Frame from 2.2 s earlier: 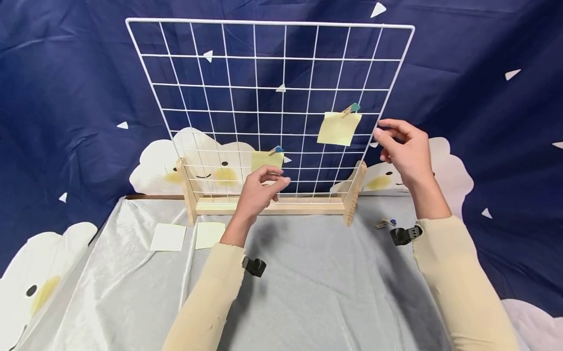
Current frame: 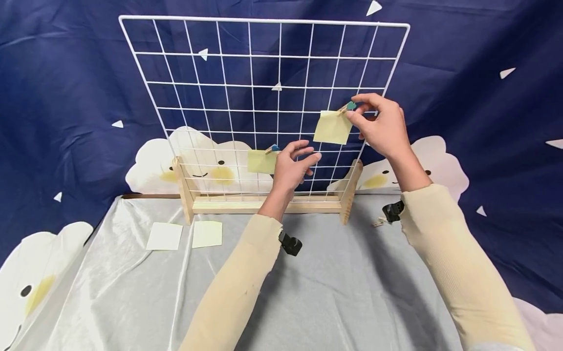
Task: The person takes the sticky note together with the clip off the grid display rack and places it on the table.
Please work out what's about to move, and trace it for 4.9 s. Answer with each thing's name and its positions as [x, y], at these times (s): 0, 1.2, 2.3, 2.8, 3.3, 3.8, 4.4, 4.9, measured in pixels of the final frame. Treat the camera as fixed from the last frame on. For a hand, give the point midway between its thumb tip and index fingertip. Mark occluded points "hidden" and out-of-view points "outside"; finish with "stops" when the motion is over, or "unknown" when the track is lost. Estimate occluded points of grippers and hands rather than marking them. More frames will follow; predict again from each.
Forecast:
yellow sticky note: [333, 128] [333, 128] [323, 132] [313, 137] [306, 144] [290, 154] [277, 166] [270, 179]
wooden clip with teal decoration: [347, 108] [347, 109] [354, 109] [358, 121] [364, 132] [371, 146] [374, 160] [375, 172]
left hand: [320, 148] [330, 142] [313, 147] [305, 151] [296, 159] [283, 169] [272, 181] [265, 193]
right hand: [355, 106] [356, 104] [366, 104] [371, 117] [376, 128] [382, 144] [385, 157] [385, 169]

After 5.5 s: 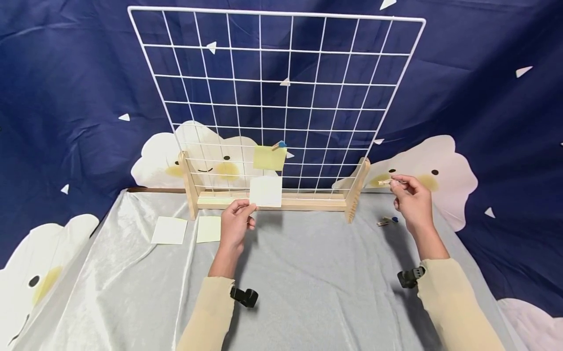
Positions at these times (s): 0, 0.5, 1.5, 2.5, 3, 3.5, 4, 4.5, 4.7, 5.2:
yellow sticky note: [266, 191] [258, 202] [254, 221] [248, 226] stops
wooden clip with teal decoration: [386, 182] [389, 189] [394, 203] [390, 217] stops
left hand: [261, 204] [254, 214] [249, 231] [242, 236] [239, 234] [241, 228] [244, 215] [248, 204] [250, 201] [257, 189]
right hand: [396, 180] [399, 186] [403, 202] [403, 214] [405, 213] [400, 204] [380, 196] [363, 185] [356, 182] [342, 172]

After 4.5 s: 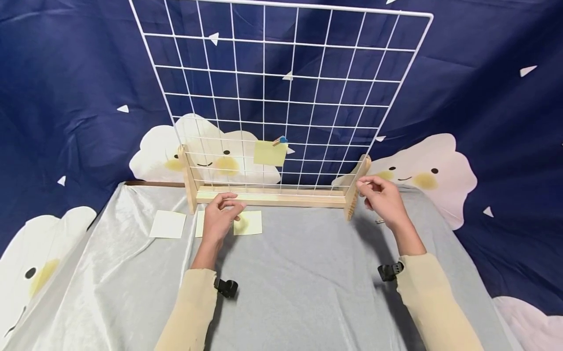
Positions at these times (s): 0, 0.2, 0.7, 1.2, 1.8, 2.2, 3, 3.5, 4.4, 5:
left hand: [248, 200] [250, 196] [257, 185] [260, 174] [262, 166] [264, 164] [267, 164] [267, 164] [265, 165] [262, 170]
right hand: [363, 183] [357, 180] [343, 169] [331, 157] [314, 150] [301, 146] [288, 140] [289, 139] [291, 137] [300, 140]

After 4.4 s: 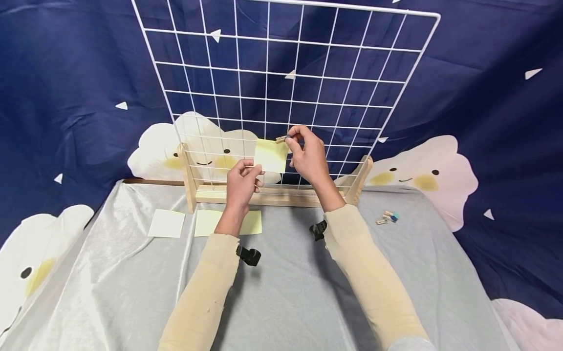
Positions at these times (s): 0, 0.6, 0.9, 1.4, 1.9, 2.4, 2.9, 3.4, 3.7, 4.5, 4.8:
yellow sticky note: [270, 156] [269, 160] [269, 161] [269, 165] [267, 169] [266, 175] [266, 183] [266, 188] [265, 190] [268, 196] [268, 198]
wooden clip with blue decoration: [283, 138] [291, 143] [302, 146] [313, 154] [320, 163] [332, 173] [344, 182] [360, 183] [363, 189] [373, 195] [376, 199]
left hand: [266, 165] [263, 169] [264, 171] [263, 175] [262, 178] [261, 184] [262, 193] [261, 197] [261, 198] [265, 205] [267, 207]
right hand: [293, 137] [302, 140] [313, 144] [325, 152] [332, 161] [344, 171] [355, 180] [371, 182] [375, 187] [383, 194] [387, 197]

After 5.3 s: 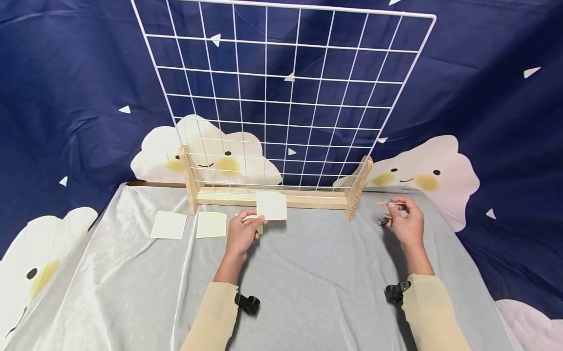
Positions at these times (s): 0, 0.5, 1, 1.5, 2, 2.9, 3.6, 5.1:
yellow sticky note: [272, 206] [276, 210] [279, 218] [282, 219] [281, 222] stops
wooden clip with blue decoration: [386, 204] [393, 205] [397, 209] [400, 212] [402, 218] [404, 222] [403, 222] hidden
left hand: [269, 215] [273, 219] [277, 226] [279, 226] [277, 227] [275, 229] [274, 228] [262, 218]
right hand: [396, 201] [405, 204] [408, 206] [412, 210] [414, 216] [415, 224] [415, 221] [377, 207]

